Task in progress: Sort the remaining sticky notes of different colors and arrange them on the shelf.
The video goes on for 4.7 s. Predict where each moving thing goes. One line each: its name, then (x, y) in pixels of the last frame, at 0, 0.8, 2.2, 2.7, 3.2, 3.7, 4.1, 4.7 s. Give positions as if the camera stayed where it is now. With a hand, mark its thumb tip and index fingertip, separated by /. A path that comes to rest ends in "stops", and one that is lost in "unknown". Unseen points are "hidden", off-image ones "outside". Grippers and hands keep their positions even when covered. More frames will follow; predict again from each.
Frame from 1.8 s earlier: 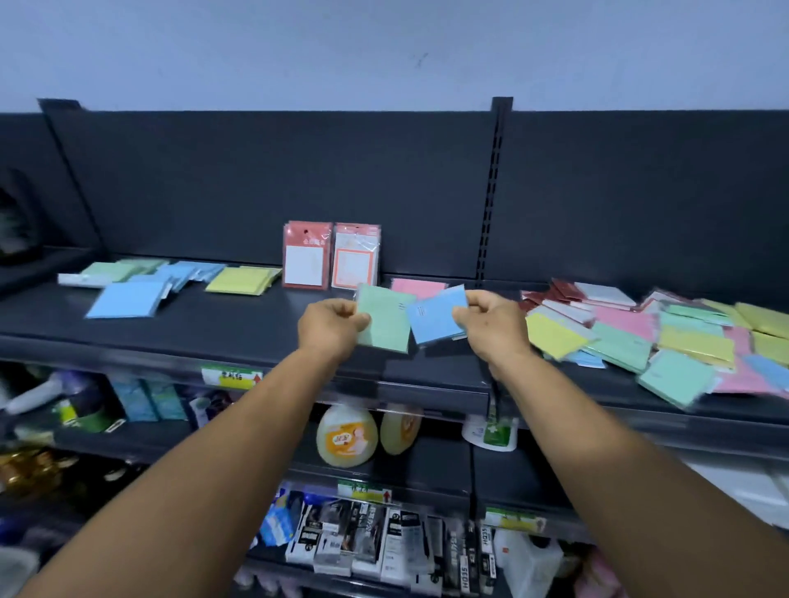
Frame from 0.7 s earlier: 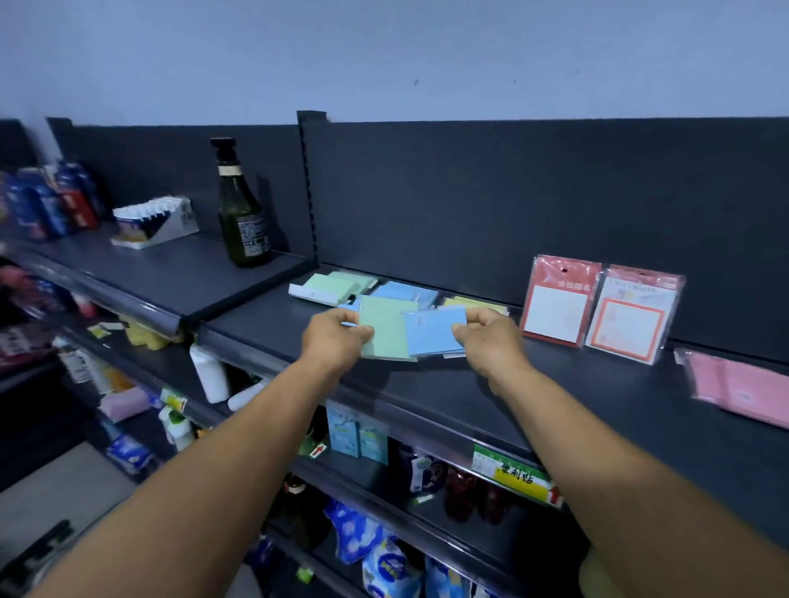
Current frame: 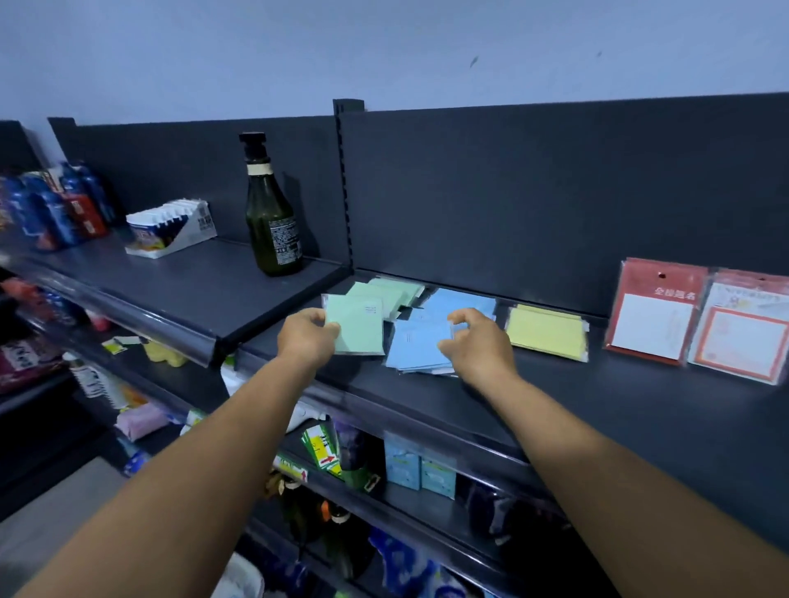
left hand: (333, 322)/(339, 324) (345, 311)/(341, 296) outside outside outside outside outside outside
right hand: (446, 338)/(447, 320) (437, 336)/(445, 314) outside outside outside outside outside outside

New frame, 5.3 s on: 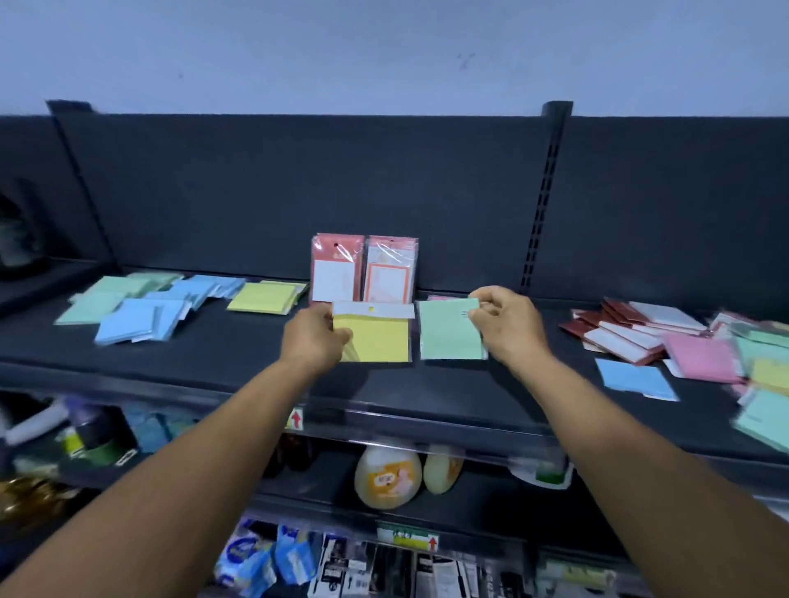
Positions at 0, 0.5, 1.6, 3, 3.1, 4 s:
yellow sticky note pad with white header: (374, 334) (216, 321) (241, 304) (249, 308) stops
green sticky note pad: (451, 329) (290, 317) (266, 286) (62, 305) (72, 305) (72, 305)
left hand: (348, 329)/(344, 322) (187, 314)/(188, 310) (218, 274)/(216, 292) (62, 316)/(61, 292) (65, 306)/(67, 276) (306, 366)/(317, 306)
right hand: (479, 311)/(467, 301) (315, 297)/(303, 288) (285, 270)/(283, 266) (63, 315)/(85, 294) (61, 309)/(88, 280) (324, 374)/(365, 323)

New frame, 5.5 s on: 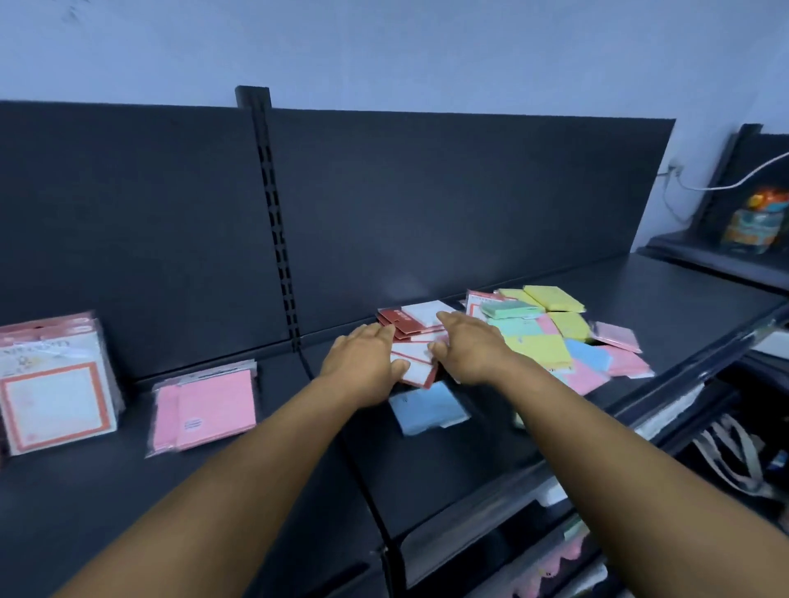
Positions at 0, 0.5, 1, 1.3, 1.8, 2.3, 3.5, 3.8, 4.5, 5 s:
red and white memo pack: (419, 316) (419, 316) (394, 336) (391, 337) (362, 319) (350, 324) (134, 379) outside outside outside
red and white memo pack: hidden hidden hidden hidden (410, 326) (409, 329) (244, 329) (113, 370) outside outside
left hand: (407, 357)/(393, 318) (400, 340)/(382, 320) (381, 344)/(353, 328) (385, 350)/(348, 336) (349, 333)/(335, 322) (330, 346)/(316, 326) (94, 414)/(91, 398) outside outside outside
right hand: (428, 339)/(439, 309) (423, 329)/(417, 334) (404, 336)/(407, 329) (400, 339)/(401, 316) (422, 305)/(408, 303) (414, 331)/(407, 304) (281, 328)/(273, 328) (158, 370)/(150, 363) outside outside

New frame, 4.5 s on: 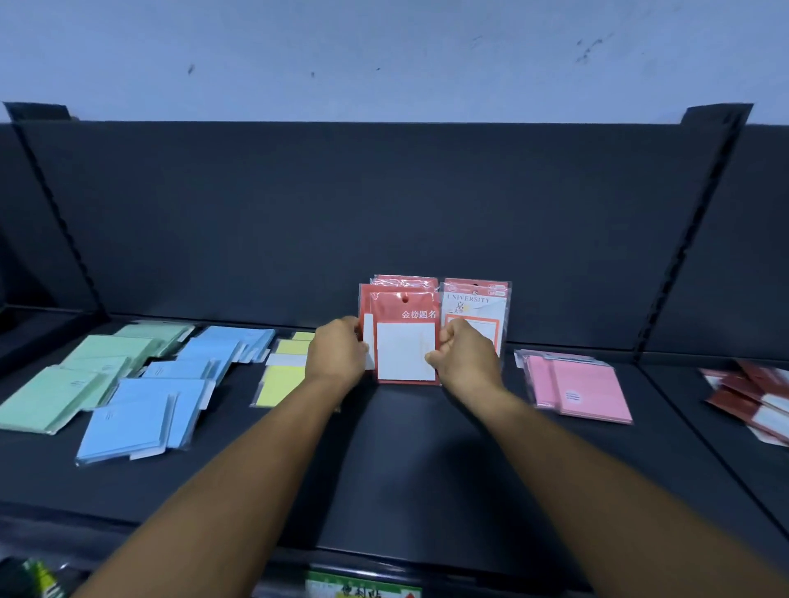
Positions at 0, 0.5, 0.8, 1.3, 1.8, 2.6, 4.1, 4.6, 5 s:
red and white memo pack: (369, 329) (397, 330) hidden hidden hidden hidden hidden hidden hidden
red and white memo pack: outside outside outside outside outside (770, 401) (645, 345) (448, 354) (380, 355)
red and white memo pack: hidden hidden hidden hidden hidden outside (729, 343) (519, 342) (429, 371)
left hand: (354, 343)/(363, 335) (377, 354)/(373, 320) (456, 376)/(442, 319) (623, 397)/(591, 330) outside/(753, 376) outside/(728, 402) (627, 376)/(640, 380) (423, 383)/(426, 382) (368, 380)/(368, 388)
right hand: (434, 354)/(442, 347) (429, 350)/(447, 325) (473, 378)/(493, 321) (629, 410)/(647, 348) outside outside (771, 357)/(765, 361) (554, 353)/(546, 356) (461, 385)/(469, 392)

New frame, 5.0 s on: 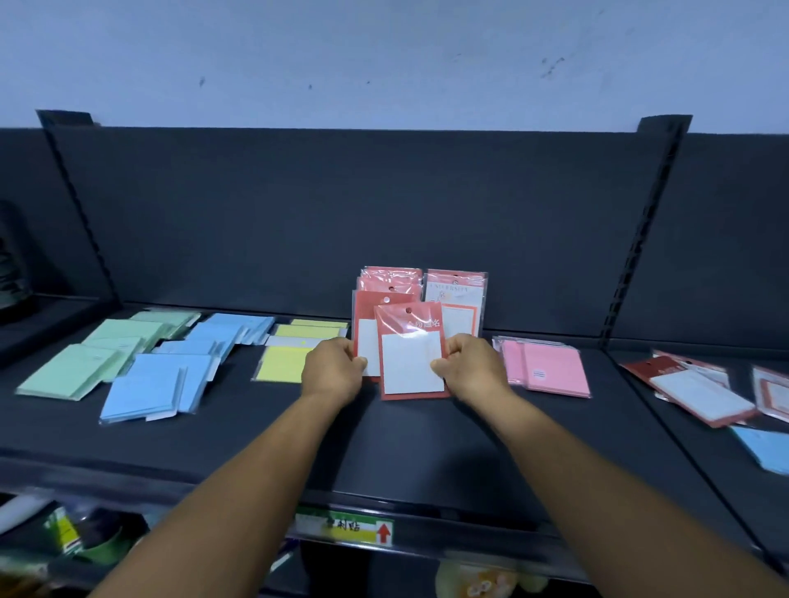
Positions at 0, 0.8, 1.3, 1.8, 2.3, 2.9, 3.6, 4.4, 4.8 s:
red and white memo pack: (369, 335) (385, 323) hidden hidden hidden hidden hidden hidden hidden
red and white memo pack: (412, 350) (391, 331) stops
red and white memo pack: (692, 390) (692, 390) (692, 390) (692, 390) (692, 390) (680, 382) (675, 377) (684, 346) (681, 340)
white memo pack with orange frame: (703, 367) (703, 367) (703, 367) (703, 367) (703, 367) (703, 367) (718, 377) (713, 357) (731, 346)
left hand: (357, 357)/(357, 364) (365, 353)/(359, 331) (464, 378)/(451, 328) (638, 411)/(608, 349) (706, 425)/(678, 401) (694, 389)/(639, 360) (682, 387)/(652, 361) (659, 363)/(668, 373) (659, 363)/(672, 373)
right hand: (439, 361)/(445, 367) (413, 343)/(436, 318) (486, 379)/(508, 346) (660, 407)/(673, 369) (731, 429)/(722, 403) (732, 407)/(718, 400) (720, 392)/(715, 388) (729, 375)/(724, 365) (750, 358)/(761, 357)

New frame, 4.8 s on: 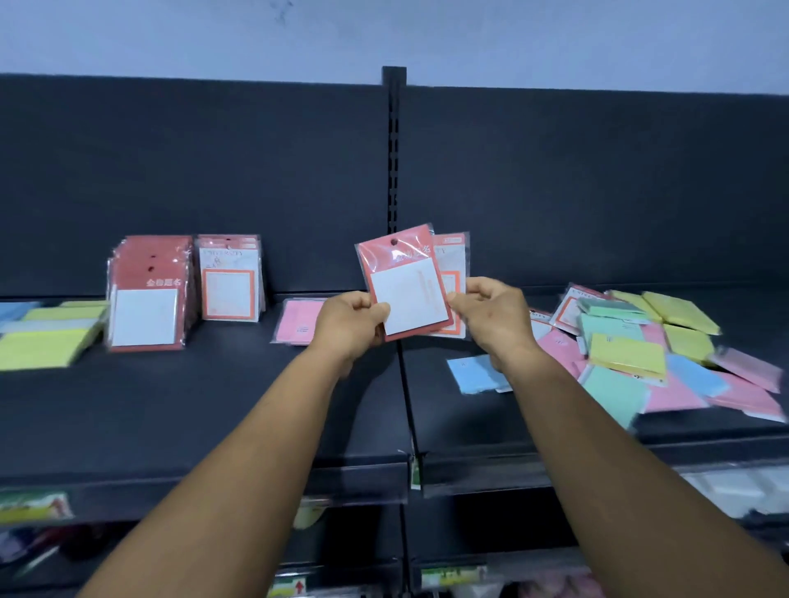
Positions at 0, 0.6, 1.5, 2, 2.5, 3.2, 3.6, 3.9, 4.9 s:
red and white memo pack: (404, 284) (243, 309) (139, 308) stops
white memo pack with orange frame: (446, 285) (319, 295) (230, 296) (236, 292) (226, 297) stops
green sticky note pad: (615, 395) (615, 395) (615, 395) (615, 395) (615, 395) (615, 395) (615, 395) (615, 395) (506, 347)
yellow sticky note pad: (627, 355) (627, 355) (627, 355) (627, 355) (627, 355) (627, 355) (627, 355) (627, 355) (560, 326)
left hand: (383, 306)/(388, 313) (217, 336)/(222, 348) (107, 342)/(92, 311) (119, 341)/(91, 290) (170, 340)/(153, 280) (377, 357)/(363, 297) (505, 382)/(486, 325) (596, 391)/(562, 352) (479, 353)/(497, 316)
right hand: (447, 293)/(447, 290) (336, 302)/(331, 305) (241, 303)/(249, 298) (244, 301)/(265, 276) (219, 325)/(246, 271) (391, 354)/(422, 302) (521, 373)/(540, 332) (607, 378)/(613, 342) (581, 351)/(566, 303)

